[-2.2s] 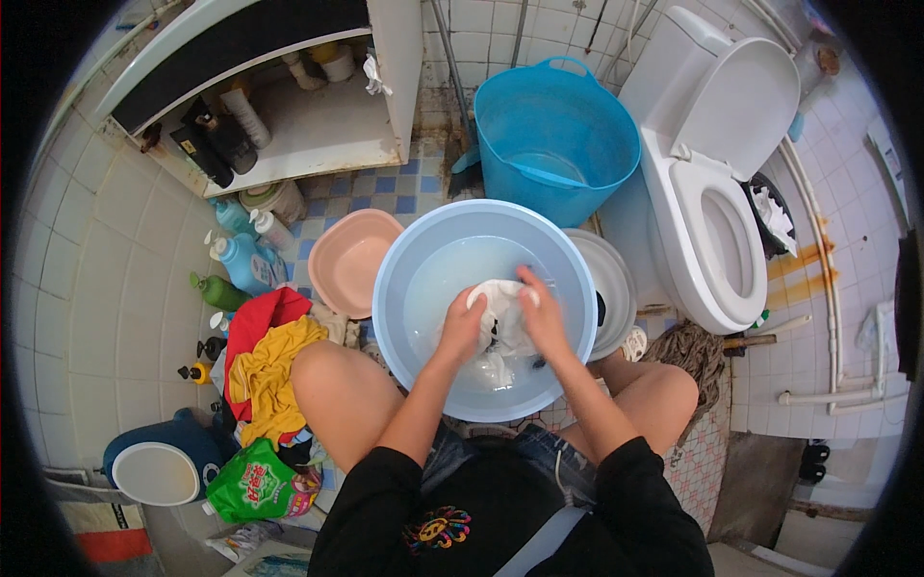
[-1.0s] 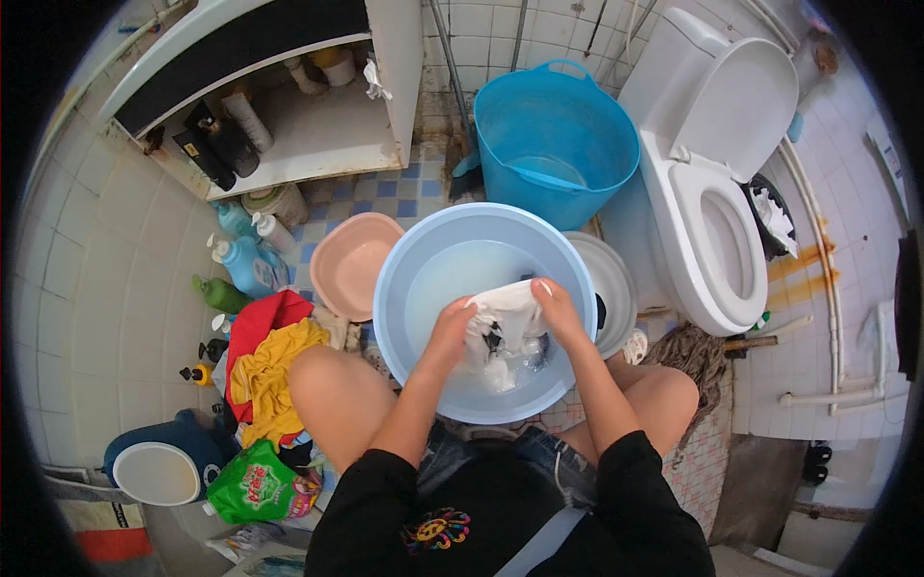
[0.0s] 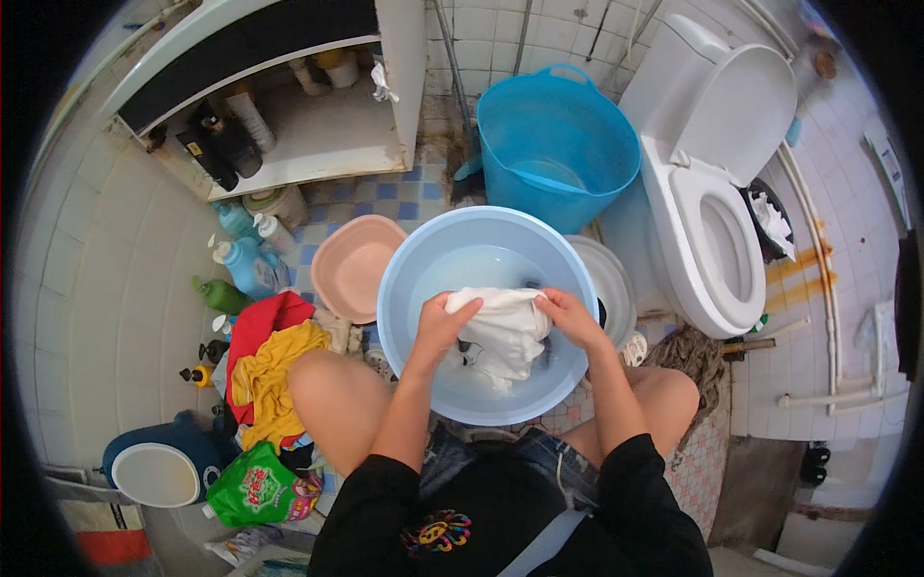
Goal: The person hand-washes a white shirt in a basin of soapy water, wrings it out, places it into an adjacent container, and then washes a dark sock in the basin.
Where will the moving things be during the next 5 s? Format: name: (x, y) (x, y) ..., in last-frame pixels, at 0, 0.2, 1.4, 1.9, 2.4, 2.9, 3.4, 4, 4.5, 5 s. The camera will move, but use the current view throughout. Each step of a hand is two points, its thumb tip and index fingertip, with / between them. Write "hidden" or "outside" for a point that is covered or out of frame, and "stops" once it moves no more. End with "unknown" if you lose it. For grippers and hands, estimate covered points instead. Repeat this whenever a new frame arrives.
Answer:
white shirt: (501, 329) (497, 330) (486, 339) (497, 335) (510, 331) (485, 346) (501, 344) (486, 345) (504, 338) (498, 331)
left hand: (477, 300)/(476, 304) (476, 302)/(477, 299) (483, 312)/(488, 303) (497, 322)/(506, 318) (490, 312)/(503, 309) (487, 309)/(495, 298) (494, 319)/(505, 317) (477, 310)/(487, 305) (476, 313)/(485, 307) (489, 323)/(501, 319)
right hand: (536, 302)/(530, 306) (526, 303)/(528, 306) (488, 329)/(495, 298) (516, 305)/(517, 291) (537, 289)/(524, 281) (501, 315)/(501, 291) (516, 308)/(514, 292) (495, 323)/(488, 298) (487, 333)/(482, 305) (509, 313)/(511, 290)

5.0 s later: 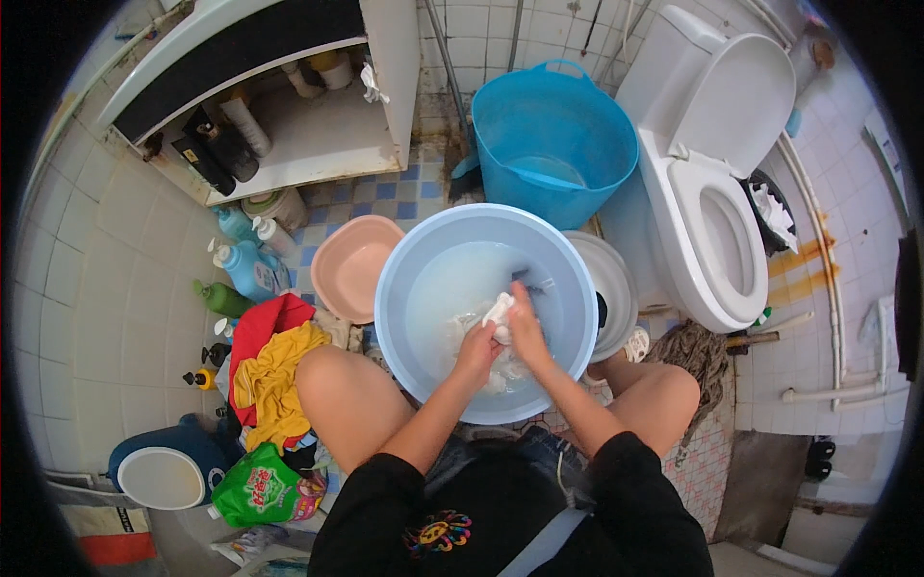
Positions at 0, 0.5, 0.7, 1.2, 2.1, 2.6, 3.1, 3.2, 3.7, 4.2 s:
left hand: (489, 321)/(501, 317) (499, 325)/(509, 326) (471, 309)/(486, 307) (473, 308)/(474, 292) (442, 291)/(448, 293) (477, 296)/(479, 287) (474, 306)/(479, 298) (476, 311)/(485, 307) (498, 322)/(511, 320) (497, 316)/(510, 313)
right hand: (509, 310)/(511, 287) (524, 293)/(526, 271) (479, 334)/(474, 304) (520, 296)/(509, 299) (537, 307)/(530, 305) (514, 304)/(520, 284) (491, 324)/(489, 300) (480, 330)/(476, 306) (522, 303)/(521, 286) (529, 296)/(526, 285)

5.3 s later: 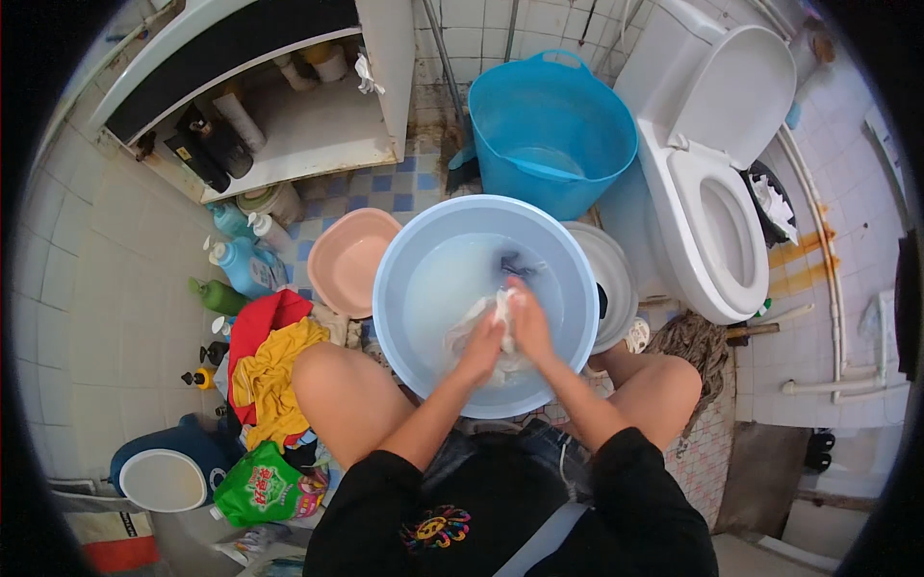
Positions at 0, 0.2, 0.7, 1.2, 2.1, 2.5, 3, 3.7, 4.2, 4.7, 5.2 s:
white shirt: (500, 326) (496, 336) (490, 351) (498, 325) (502, 324) (489, 334) (492, 319) (511, 325) (483, 335) (494, 329) (491, 336)
left hand: (491, 315)/(498, 301) (492, 317)/(494, 300) (498, 324)/(498, 295) (504, 343)/(512, 305) (483, 303)/(481, 297) (474, 310)/(481, 309) (460, 297)/(451, 304) (496, 308)/(505, 303) (479, 298)/(483, 290) (464, 293)/(475, 286) (481, 303)/(496, 301)
right hand: (508, 304)/(501, 290) (510, 299)/(502, 289) (500, 309)/(492, 295) (522, 291)/(510, 283) (531, 279)/(521, 284) (512, 316)/(508, 309) (538, 292)/(537, 290) (522, 292)/(520, 279) (495, 315)/(493, 290) (478, 331)/(479, 299) (500, 310)/(501, 287)

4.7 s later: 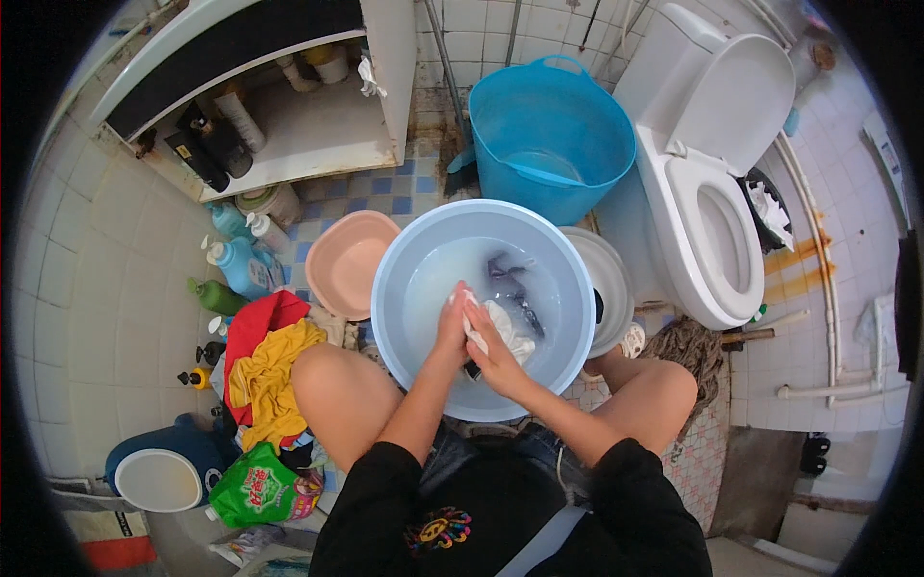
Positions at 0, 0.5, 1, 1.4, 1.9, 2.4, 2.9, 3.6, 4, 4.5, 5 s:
left hand: (469, 295)/(480, 289) (486, 305)/(500, 304) (504, 318)/(517, 319) (508, 324)/(520, 323) (494, 321)/(505, 317) (473, 301)/(488, 299) (473, 303)/(488, 302) (498, 318)/(498, 298) (461, 290)/(464, 289) (482, 315)/(476, 311) (497, 312)/(504, 307)
right hand: (482, 333)/(485, 301) (505, 313)/(507, 290) (530, 294)/(532, 280) (537, 290)/(534, 282) (526, 290)/(521, 279) (500, 317)/(496, 295) (483, 331)/(481, 300) (511, 316)/(506, 305) (519, 323)/(523, 319) (533, 320)/(538, 305) (508, 308)/(510, 283)

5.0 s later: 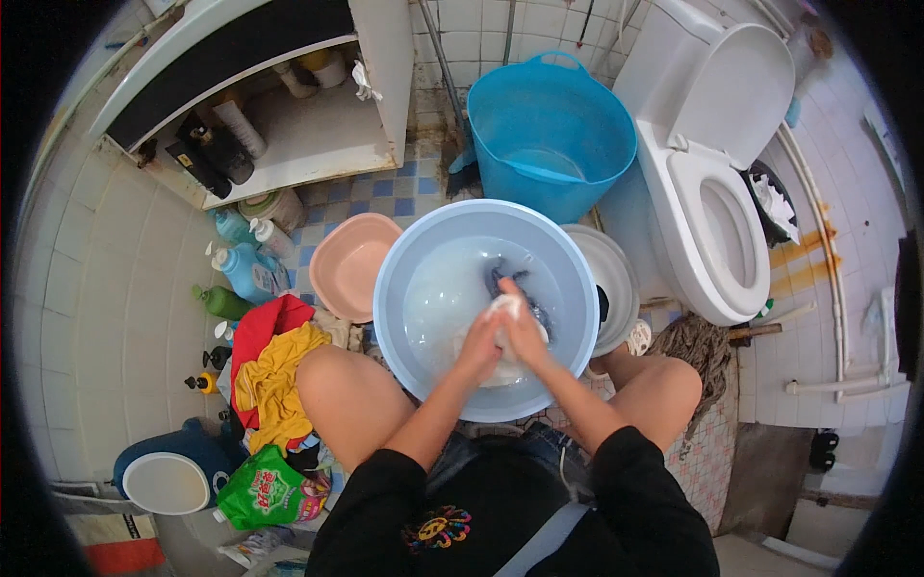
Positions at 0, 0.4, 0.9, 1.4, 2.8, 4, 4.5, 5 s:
white shirt: (501, 339) (501, 341) (509, 331) (496, 328) (503, 336) (478, 332) (502, 331) (500, 345)
left hand: (491, 314)/(500, 308) (487, 312)/(496, 303) (494, 315)/(502, 307) (478, 306)/(489, 295) (471, 311)/(484, 303) (459, 298)/(466, 290) (478, 306)/(481, 291) (490, 322)/(498, 311)
right hand: (502, 309)/(504, 284) (502, 309)/(505, 285) (516, 299)/(519, 279) (496, 311)/(496, 285) (484, 322)/(481, 296) (486, 319)/(488, 300) (488, 324)/(484, 293) (507, 308)/(503, 286)

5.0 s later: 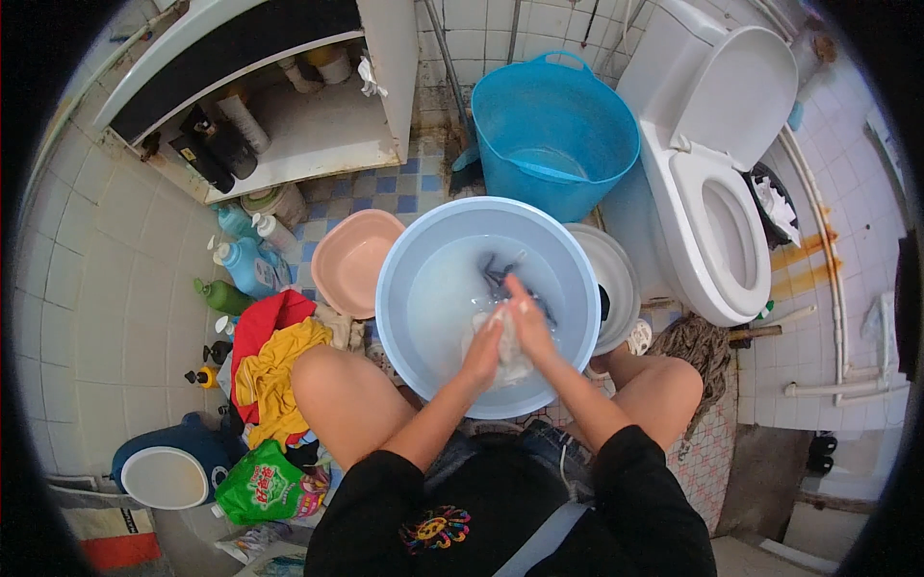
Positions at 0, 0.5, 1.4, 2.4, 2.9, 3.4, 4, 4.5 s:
white shirt: (505, 342) (514, 329) (496, 315) (520, 316) (507, 318) (527, 313) (493, 309) (508, 320)
left hand: (496, 319)/(504, 308) (493, 314)/(510, 308) (477, 318)/(472, 302) (479, 314)/(476, 314) (470, 312)/(464, 289) (496, 326)/(499, 317) (489, 306)/(478, 289) (477, 296)/(482, 287)
right hand: (513, 305)/(510, 283) (528, 298)/(532, 281) (519, 351)/(518, 338) (560, 282)/(562, 285) (552, 322)/(548, 299) (552, 295)/(552, 285) (498, 316)/(490, 300) (488, 329)/(481, 306)

